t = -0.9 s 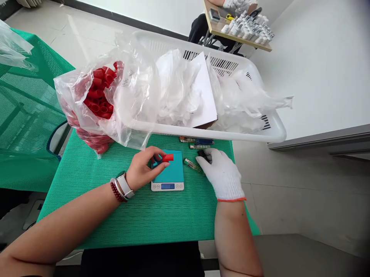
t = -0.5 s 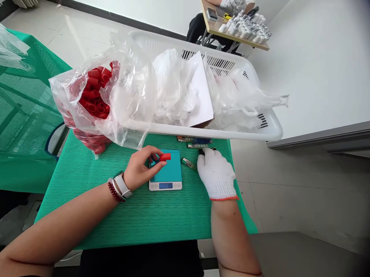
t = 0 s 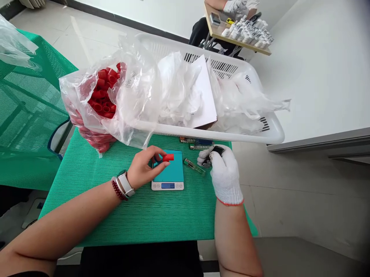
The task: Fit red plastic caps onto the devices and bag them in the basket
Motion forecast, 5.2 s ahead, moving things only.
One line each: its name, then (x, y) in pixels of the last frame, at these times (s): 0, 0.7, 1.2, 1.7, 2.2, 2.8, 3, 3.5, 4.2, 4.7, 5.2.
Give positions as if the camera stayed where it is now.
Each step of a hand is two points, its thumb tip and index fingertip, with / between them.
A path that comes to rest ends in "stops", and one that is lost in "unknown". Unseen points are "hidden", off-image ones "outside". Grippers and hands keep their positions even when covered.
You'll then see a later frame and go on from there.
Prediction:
red plastic elbow cap: (168, 158) (168, 158) (171, 164) (175, 169) (179, 171) (178, 168) (182, 174) (182, 173) (184, 177) (180, 170) (179, 168)
black lighter: (212, 155) (207, 162) (200, 165) (193, 169) (190, 173) (191, 178) (195, 175) (194, 176) stops
left hand: (168, 162)/(166, 156) (168, 162)/(165, 156) (170, 168)/(171, 163) (174, 173)/(174, 167) (178, 174)/(177, 169) (177, 172)/(177, 166) (180, 179)/(181, 171) (179, 176)/(183, 169) (181, 178)/(185, 173) (179, 174)/(182, 169) (180, 175)/(180, 168)
right hand: (211, 152)/(208, 149) (205, 157)/(199, 162) (200, 158)/(192, 165) (191, 162)/(183, 170) (189, 165)/(179, 171) (187, 170)/(183, 179) (190, 168)/(184, 177) (189, 168)/(182, 175) stops

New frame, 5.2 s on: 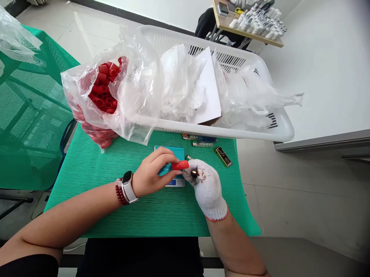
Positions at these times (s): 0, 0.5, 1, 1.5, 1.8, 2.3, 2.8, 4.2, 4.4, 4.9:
red plastic elbow cap: (180, 165) (179, 164) (183, 170) (185, 172) (182, 168) (181, 165) (181, 165) (186, 177) (181, 165) (183, 167)
left hand: (181, 171)/(181, 164) (179, 169)/(178, 162) (182, 174)/(184, 168) (182, 174)/(185, 169) (181, 172)/(183, 167) (181, 171)/(181, 167) (181, 170)/(182, 165) (184, 177)/(188, 173) (184, 173)/(183, 165) (184, 173)/(184, 165)

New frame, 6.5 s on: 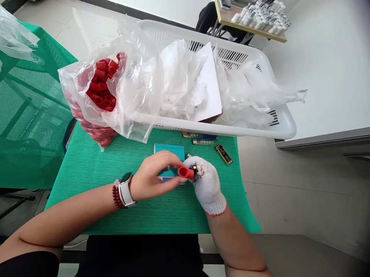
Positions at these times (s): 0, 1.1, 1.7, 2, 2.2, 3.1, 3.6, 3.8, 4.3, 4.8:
red plastic elbow cap: (186, 173) (179, 162) (174, 157) (164, 144) (160, 141) (162, 163) (167, 167) (168, 167) (169, 177) (170, 176)
black lighter: (194, 170) (191, 172) (212, 158) (204, 149) (201, 150) (205, 165) stops
left hand: (186, 177)/(184, 171) (181, 169)/(180, 163) (174, 162)/(174, 158) (165, 149)/(162, 144) (162, 144)/(159, 141) (169, 171)/(164, 160) (174, 177)/(167, 163) (174, 176)/(168, 164) (178, 189)/(169, 175) (177, 185)/(171, 179)
right hand: (194, 163)/(185, 173) (190, 165)/(180, 172) (217, 149)/(200, 152) (201, 147)/(199, 144) (198, 147)/(197, 145) (174, 183)/(169, 174) (174, 175)/(170, 170) (176, 173)/(168, 168) (176, 184)/(169, 181) (174, 187)/(169, 184)

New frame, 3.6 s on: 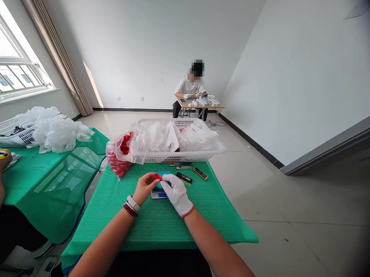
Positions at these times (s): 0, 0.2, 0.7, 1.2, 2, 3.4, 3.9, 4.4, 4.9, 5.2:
left hand: (161, 179)/(159, 177) (161, 180)/(159, 177) (162, 182)/(160, 182) (161, 181)/(162, 185) (163, 182)/(162, 185) (161, 180)/(158, 190) stops
right hand: (162, 181)/(160, 179) (163, 179)/(160, 180) (163, 183)/(160, 186) (163, 187)/(161, 189) (166, 185)/(162, 183) (162, 187)/(160, 187) (161, 189)/(160, 187) (161, 190)/(160, 189) (160, 190)/(157, 185) (164, 186)/(161, 183)

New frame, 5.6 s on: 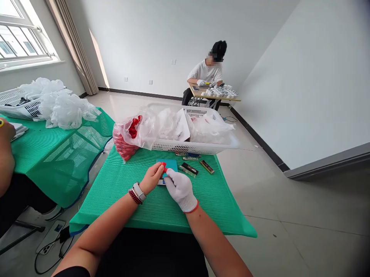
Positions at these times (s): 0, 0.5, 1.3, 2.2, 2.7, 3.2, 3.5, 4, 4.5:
red plastic elbow cap: (164, 167) (167, 170) (165, 172) (171, 173) (171, 174) (169, 174) (169, 171) (170, 179) (170, 170)
left hand: (166, 165)/(162, 174) (167, 167)/(164, 177) (168, 171)/(166, 177) (172, 167)/(169, 178) (171, 174)/(172, 169) (170, 171)/(170, 173) (169, 169)/(169, 174) (172, 175)/(174, 175) (171, 172)/(171, 171)
right hand: (166, 177)/(164, 171) (167, 177)/(166, 175) (169, 175)/(167, 174) (174, 176)/(172, 173) (175, 177)/(173, 173) (172, 182)/(172, 178) (173, 178)/(171, 175) (171, 187)/(173, 185) (175, 174)/(173, 169)

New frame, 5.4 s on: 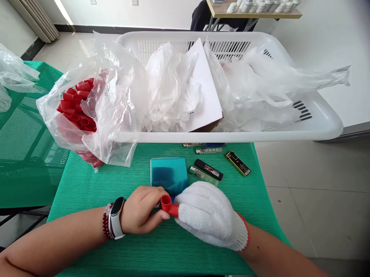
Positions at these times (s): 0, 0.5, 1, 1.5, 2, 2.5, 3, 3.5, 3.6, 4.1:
red plastic elbow cap: (169, 205) (169, 198) (171, 203) (154, 180) (145, 163) (143, 160) (157, 228) hidden hidden outside
small translucent white plastic bag: hidden hidden hidden hidden (158, 72) (189, 55) hidden hidden hidden hidden
left hand: (171, 217)/(170, 208) (171, 205)/(172, 197) (171, 207)/(176, 199) (154, 181)/(154, 185) (149, 162)/(146, 171) (147, 157)/(145, 168) (154, 228)/(153, 219) unknown
right hand: (179, 215)/(174, 210) (179, 205)/(176, 202) (180, 210)/(179, 207) (187, 188)/(182, 186) (180, 126)/(175, 119) unknown

